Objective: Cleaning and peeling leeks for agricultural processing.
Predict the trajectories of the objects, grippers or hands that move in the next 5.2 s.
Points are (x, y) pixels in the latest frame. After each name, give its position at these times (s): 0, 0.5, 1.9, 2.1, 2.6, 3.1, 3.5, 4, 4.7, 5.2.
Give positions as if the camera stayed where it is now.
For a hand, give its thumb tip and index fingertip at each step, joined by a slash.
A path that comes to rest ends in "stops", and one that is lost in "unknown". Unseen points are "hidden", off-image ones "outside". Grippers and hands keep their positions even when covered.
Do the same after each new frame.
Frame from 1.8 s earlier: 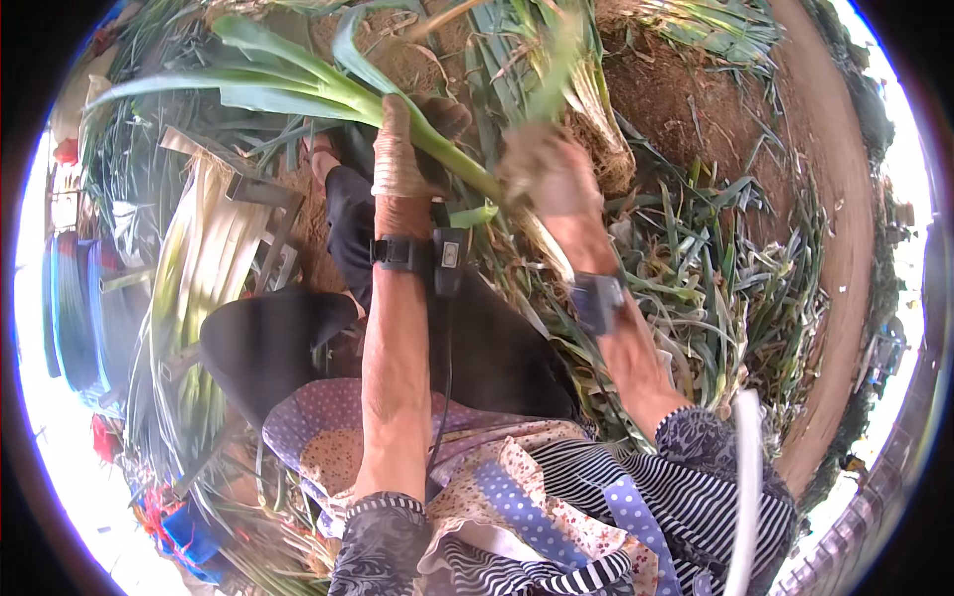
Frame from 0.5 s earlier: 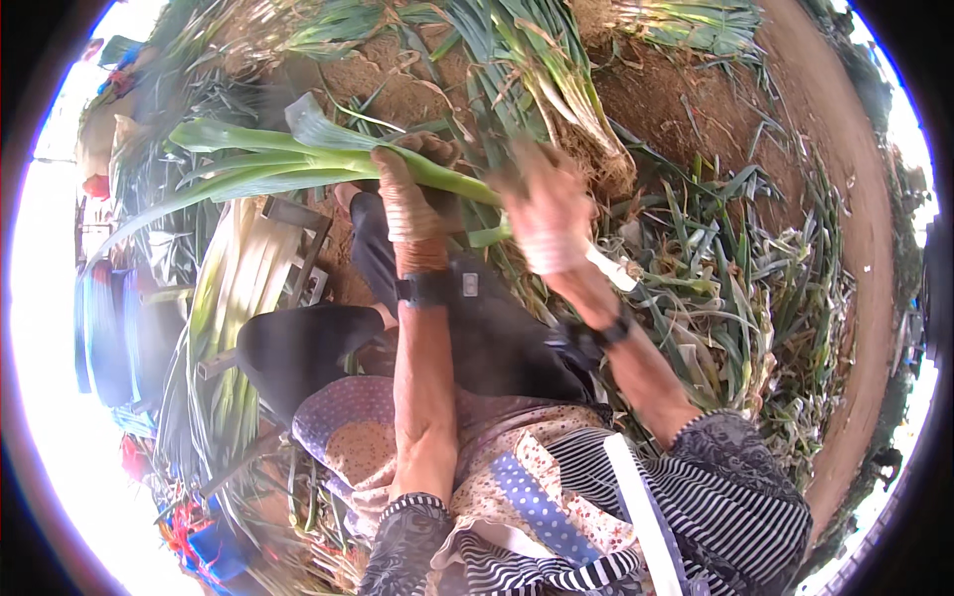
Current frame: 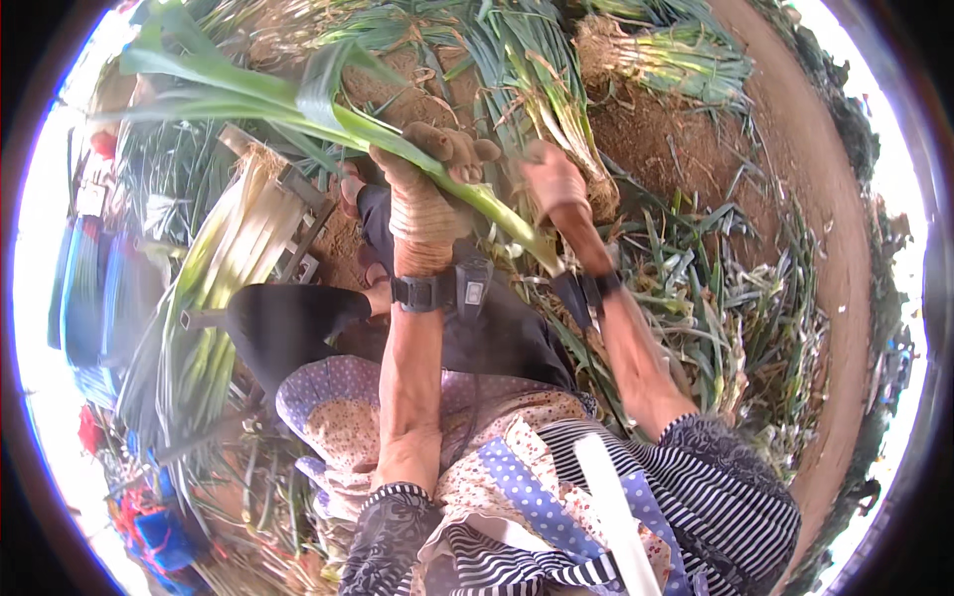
long leek with curved white stalk: (395, 146) (406, 171) (351, 163) (352, 165) (323, 206) (326, 210) (314, 229) (312, 238) (345, 192) (356, 190)
outer leek leaf strip: hidden hidden (463, 216) (463, 230) (643, 339) (592, 364) stops
left hand: (369, 159)/(443, 161) (351, 173)/(439, 169) (311, 133)/(313, 139) (310, 136)/(312, 141) (248, 171)/(262, 173) (243, 177)/(258, 189) (242, 189)/(256, 198) (215, 223)/(240, 215) (261, 169)/(301, 163) (284, 157)/(315, 152)
right hand: (520, 165)/(528, 153) (493, 227)/(493, 205) (508, 226)/(530, 180) (455, 210)/(458, 175) (676, 311)/(680, 308) (593, 299)/(625, 258) (558, 290)/(559, 279) (690, 330)/(702, 320) (432, 219)/(419, 156) (456, 238)/(447, 191)

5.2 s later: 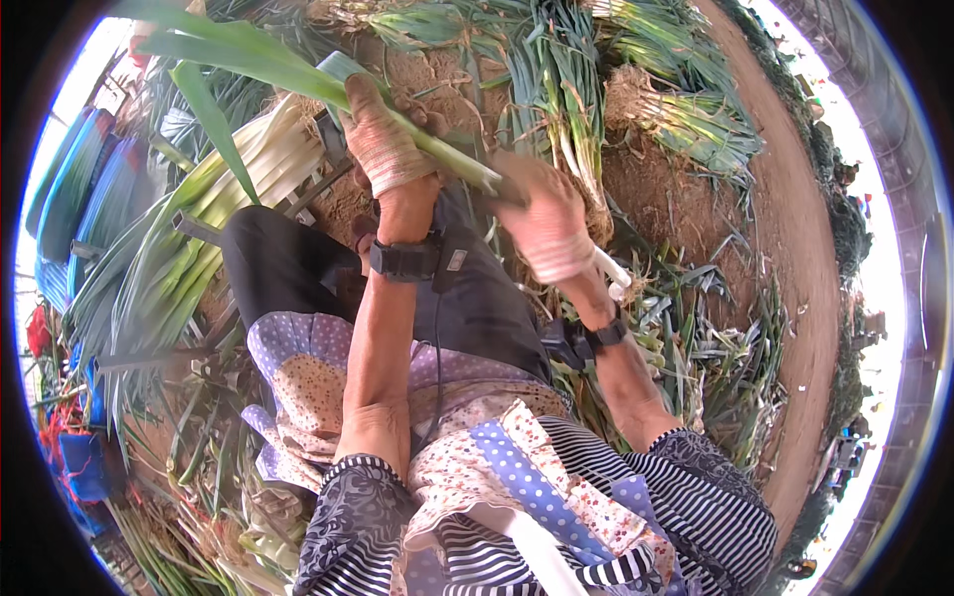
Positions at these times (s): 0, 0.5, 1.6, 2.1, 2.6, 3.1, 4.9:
long leek with curved white stalk: (410, 134) (330, 158) (319, 177) (381, 135) (321, 155) (352, 154) (151, 203)
left hand: (354, 79)/(378, 90) (238, 111)/(279, 115) (168, 158)/(204, 145) (279, 101)/(343, 75) (207, 122)/(272, 71) (229, 106)/(274, 95) (129, 219)/(132, 216)
right hand: (487, 209)/(496, 161) (582, 338)/(582, 316) (633, 316)/(643, 305) (462, 157)/(479, 137) (644, 329)/(648, 326) (460, 215)/(489, 165) (595, 352)/(605, 342)

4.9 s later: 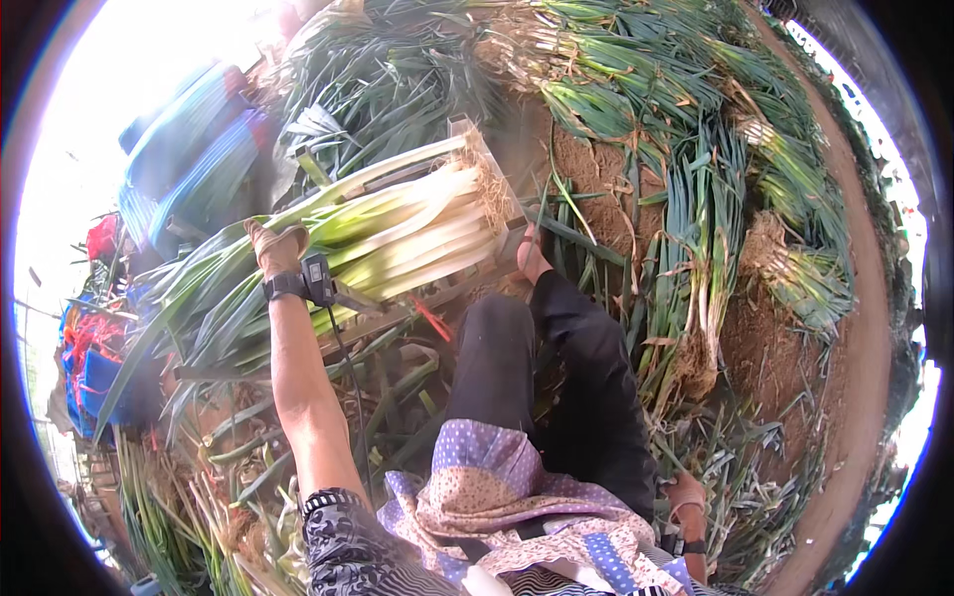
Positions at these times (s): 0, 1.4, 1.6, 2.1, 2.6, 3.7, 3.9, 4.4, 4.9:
long leek with curved white stalk: (306, 209) (359, 198) (363, 205) (364, 212) hidden hidden hidden hidden hidden
left hand: (278, 215)/(280, 210) (409, 171)/(401, 167) (416, 182)/(409, 180) (435, 189)/(432, 189) (653, 248)/(660, 199) (692, 282)/(689, 289) (663, 289)/(660, 294) stops
right hand: (666, 490)/(676, 483) (637, 492)/(640, 489) (630, 475)/(633, 470) (621, 477)/(623, 468) (611, 494)/(612, 495) (589, 468)/(589, 460) (630, 558)/(627, 557) (683, 472)/(684, 473) (603, 441)/(605, 442)

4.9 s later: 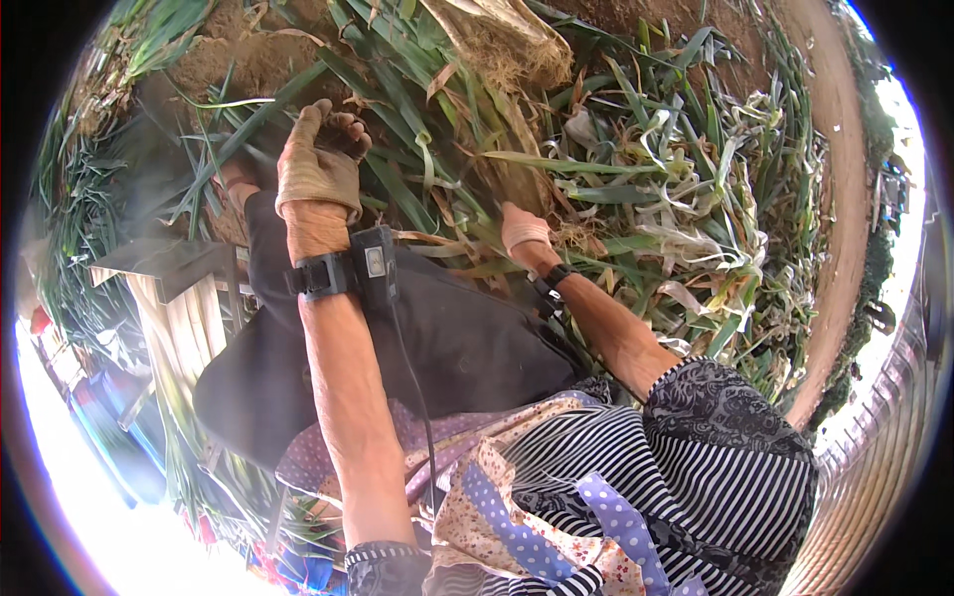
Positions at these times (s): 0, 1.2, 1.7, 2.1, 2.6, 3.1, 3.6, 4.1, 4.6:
small thin leek: hidden (875, 342) (559, 26) (487, 54) (331, 111) (211, 100) (344, 68) (116, 320) (259, 556)
left hand: (312, 106)/(327, 103) (475, 95)/(477, 106) (455, 91)/(444, 61) (463, 69)/(470, 72) (241, 104)/(258, 105) (157, 100)/(193, 88) (215, 34)/(335, 14) (105, 339)/(134, 279) (273, 564)/(248, 561)
right hand: (507, 224)/(512, 219) (888, 296)/(899, 289) (673, 62)/(653, 34) (534, 78)/(528, 47) (619, 140)/(621, 132) (659, 169)/(678, 140) (445, 123)/(453, 62) (623, 194)/(631, 177) (542, 156)/(542, 136)

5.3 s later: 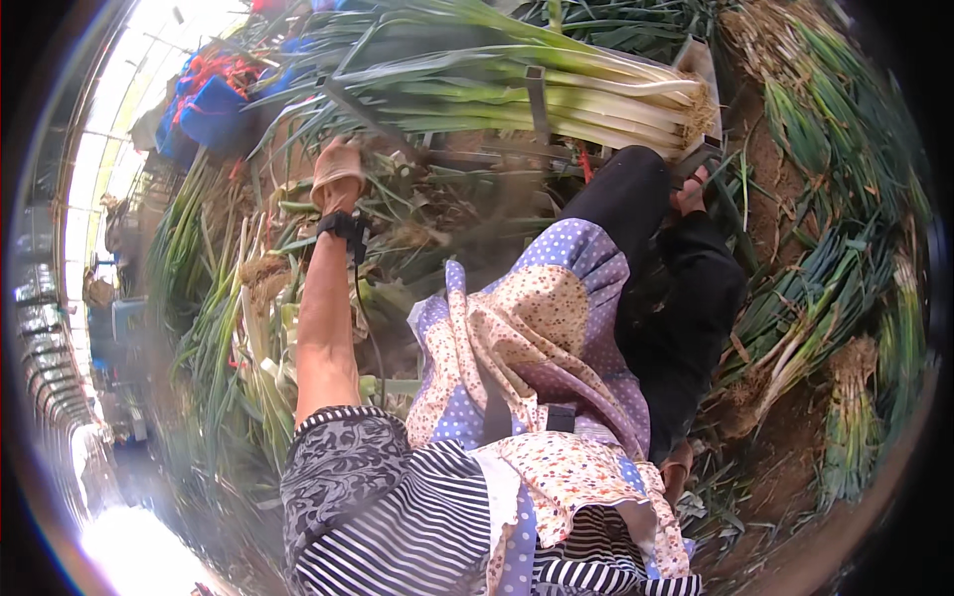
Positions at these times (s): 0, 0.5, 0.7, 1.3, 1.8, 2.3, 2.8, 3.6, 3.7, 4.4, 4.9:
small thin leek: (328, 146) (314, 220) hidden hidden hidden hidden hidden hidden hidden hidden hidden
thick leek with dry outer leaves: hidden hidden hidden hidden hidden (772, 353) (778, 355) (844, 344) (847, 348) (834, 390) (873, 435)
left hand: (333, 167)/(325, 165) (352, 229)/(359, 220) (252, 181)/(241, 170) (647, 273)/(662, 236) (787, 457)/(796, 437) (806, 310)/(797, 317) (767, 258)/(763, 271) (776, 284)/(769, 294) (775, 291)/(768, 300) (757, 346)/(740, 354) (837, 386)/(825, 397)
right hand: (672, 433)/(674, 429) (682, 413)/(684, 411) (676, 401)/(677, 399) (675, 402)/(674, 401) (661, 392)/(659, 394) (643, 422)/(642, 423) (651, 369)/(653, 375) (699, 377)/(687, 377) (697, 381)/(687, 380) (704, 501)/(679, 494) (673, 527)/(687, 541)

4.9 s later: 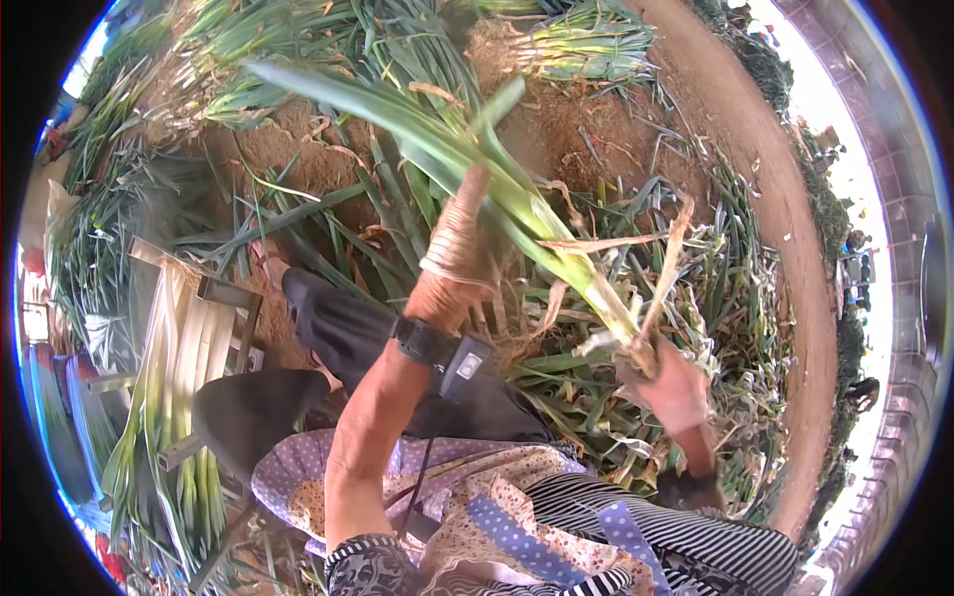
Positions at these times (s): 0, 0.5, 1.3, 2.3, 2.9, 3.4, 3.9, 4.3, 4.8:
thick leek with dry outer leaves: (522, 209) (440, 104) (373, 204) (353, 250) (368, 253) (350, 250) (333, 232) (350, 241) (364, 251)
left hand: (475, 171)/(499, 167) (428, 232)/(431, 225) (328, 192)/(360, 179) (263, 237)/(314, 209) (293, 213)/(350, 197) (264, 234)/(321, 210) (284, 217)/(327, 196) (288, 211)/(326, 198) (264, 221)/(312, 202)
right hand: (616, 373)/(643, 343) (478, 252)/(490, 224) (437, 251)/(436, 213) (584, 319)/(597, 295) (575, 367)/(578, 362) (576, 331)/(586, 305) (488, 299)/(503, 271) (427, 261)/(445, 243) (497, 278)/(512, 248)

